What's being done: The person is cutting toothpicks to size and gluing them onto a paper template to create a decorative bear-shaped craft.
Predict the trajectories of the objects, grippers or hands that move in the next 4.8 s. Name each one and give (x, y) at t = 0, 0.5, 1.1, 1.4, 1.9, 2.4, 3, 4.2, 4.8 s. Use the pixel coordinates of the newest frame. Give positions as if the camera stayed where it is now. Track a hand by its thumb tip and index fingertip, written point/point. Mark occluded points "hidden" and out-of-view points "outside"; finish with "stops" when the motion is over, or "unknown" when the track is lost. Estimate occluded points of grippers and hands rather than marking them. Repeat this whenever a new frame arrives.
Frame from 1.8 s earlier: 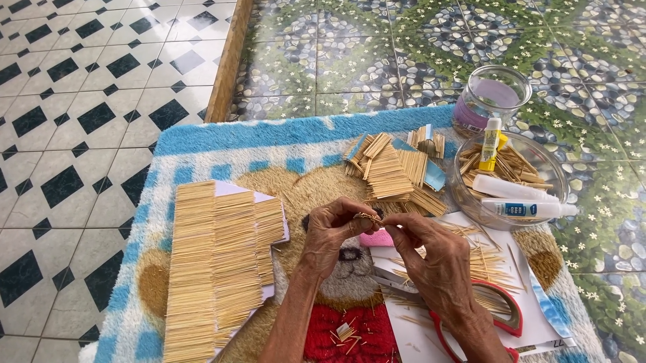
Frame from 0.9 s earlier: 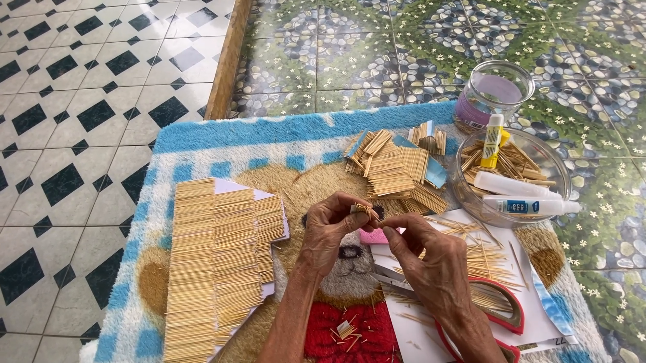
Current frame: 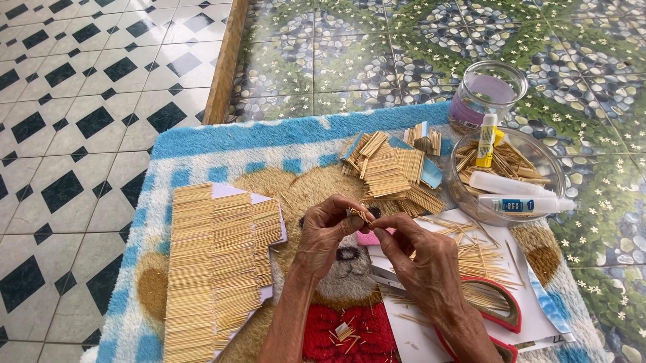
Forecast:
left hand: (360, 223)/(358, 210) (365, 224)/(363, 212) (368, 227)/(366, 215) (369, 229)/(368, 216) (371, 229)/(374, 215) (373, 231)/(376, 219) (373, 228)/(376, 216) stops
right hand: (378, 240)/(376, 228) (384, 240)/(378, 224) (389, 233)/(384, 223) (388, 234)/(386, 227) (391, 234)/(386, 226) (392, 230)/(391, 228) (390, 232)/(389, 228) stops

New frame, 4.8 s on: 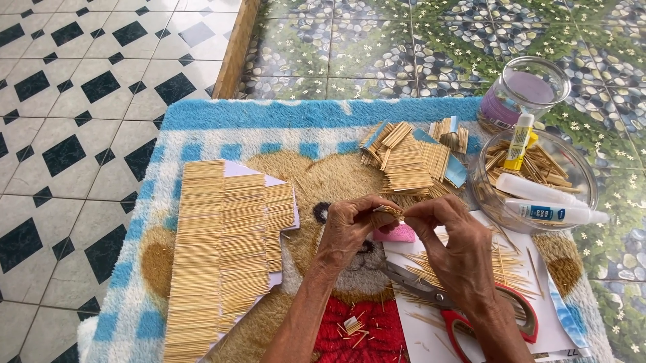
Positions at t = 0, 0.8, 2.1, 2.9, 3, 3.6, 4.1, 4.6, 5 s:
left hand: (392, 221)/(395, 207) (392, 217)/(397, 213) (392, 211)/(397, 210) (388, 216)/(393, 199) (384, 206)/(392, 199) (392, 209)/(397, 201) (395, 209)/(400, 199) (395, 210)/(400, 198) (385, 205)/(401, 197)
right hand: (412, 224)/(411, 219) (407, 226)/(411, 221) (407, 219)/(407, 221) (403, 222)/(399, 216) (407, 214)/(402, 215) (405, 215)/(397, 209) stops

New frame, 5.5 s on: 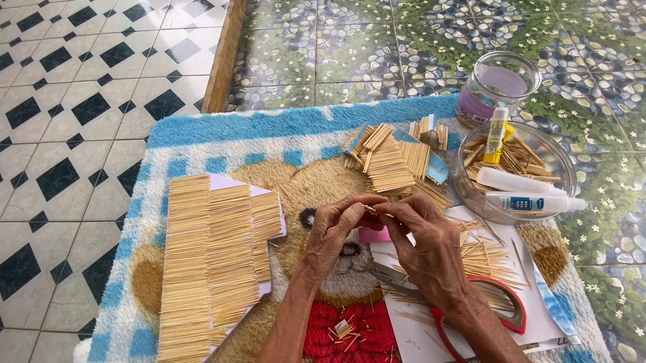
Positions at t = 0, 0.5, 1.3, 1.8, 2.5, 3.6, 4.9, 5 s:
left hand: (365, 208)/(381, 201) (370, 215)/(378, 200) (372, 210)/(376, 199) (374, 210)/(378, 198) (373, 213)/(378, 200) (370, 209)/(379, 202) (377, 218)/(377, 202) (376, 217)/(377, 200)

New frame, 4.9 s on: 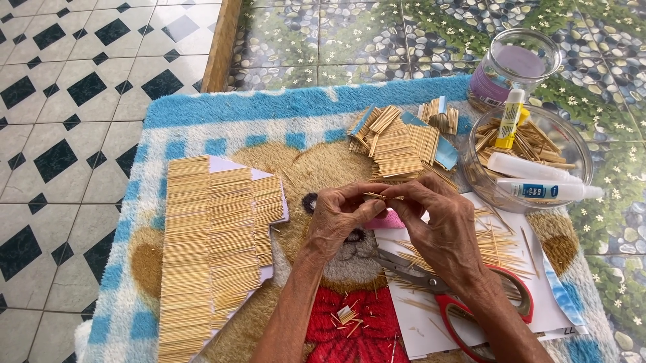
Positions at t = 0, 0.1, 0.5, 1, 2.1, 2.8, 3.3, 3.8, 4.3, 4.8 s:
right hand: (390, 203)/(383, 197) (390, 204)/(383, 198) (389, 204)/(384, 200) (389, 202)/(386, 197) (410, 214)/(393, 205) (413, 215)/(393, 205) (408, 219)/(396, 208) (405, 215)/(390, 202) (407, 216)/(396, 208) (402, 215)/(394, 202)

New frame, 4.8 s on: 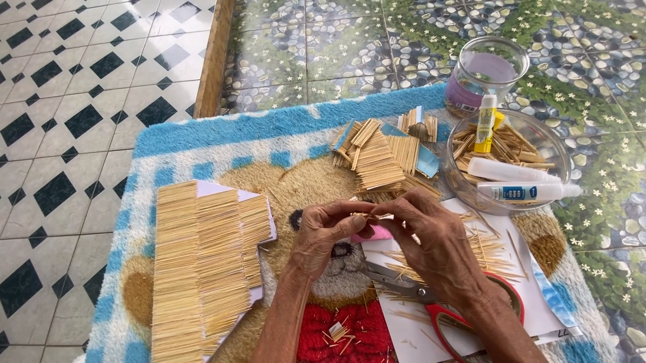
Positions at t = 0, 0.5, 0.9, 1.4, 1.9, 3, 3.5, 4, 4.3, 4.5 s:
small toothpick-covered paper piece: (365, 217) (360, 216) (362, 214) (361, 210) (361, 209) (358, 205) (363, 206) (352, 199) stops
left hand: (363, 223)/(368, 206) (367, 228)/(367, 191) (365, 226)/(370, 200) (354, 212)/(370, 193) (352, 212)/(365, 193) (354, 210)/(366, 187) (356, 205)/(361, 195) (347, 202)/(356, 192) (351, 206)/(354, 191) (356, 208)/(355, 192)
right hand: (383, 226)/(374, 214) (381, 226)/(365, 217) (377, 224)/(367, 214) (377, 219)/(367, 209) (375, 212)/(364, 206) (375, 216)/(365, 206) (375, 205)/(368, 201) (366, 208)/(357, 204) (361, 208)/(353, 201) (363, 208)/(352, 199)

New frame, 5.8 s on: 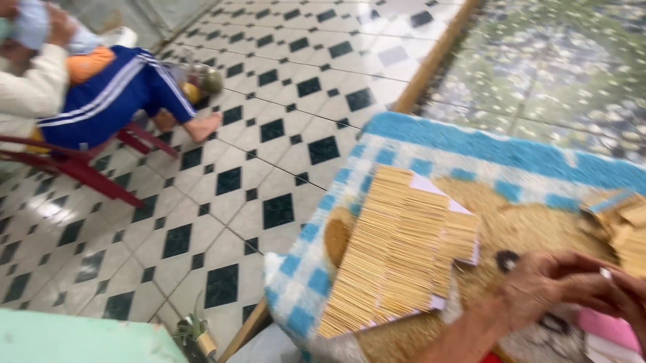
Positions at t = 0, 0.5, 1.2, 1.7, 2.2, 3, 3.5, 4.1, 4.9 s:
small toothpick-covered paper piece: (606, 273) (596, 266) (582, 256) (599, 259) (605, 257) (603, 255) (606, 255) (588, 255) (601, 258)
left hand: (602, 285)/(616, 276) (557, 263)/(568, 248) (586, 265)/(593, 251) (613, 276)/(604, 252) (603, 262)/(601, 254) (614, 268)/(601, 256) (613, 267)/(610, 254) (589, 256)/(600, 246) (581, 255)/(594, 245)

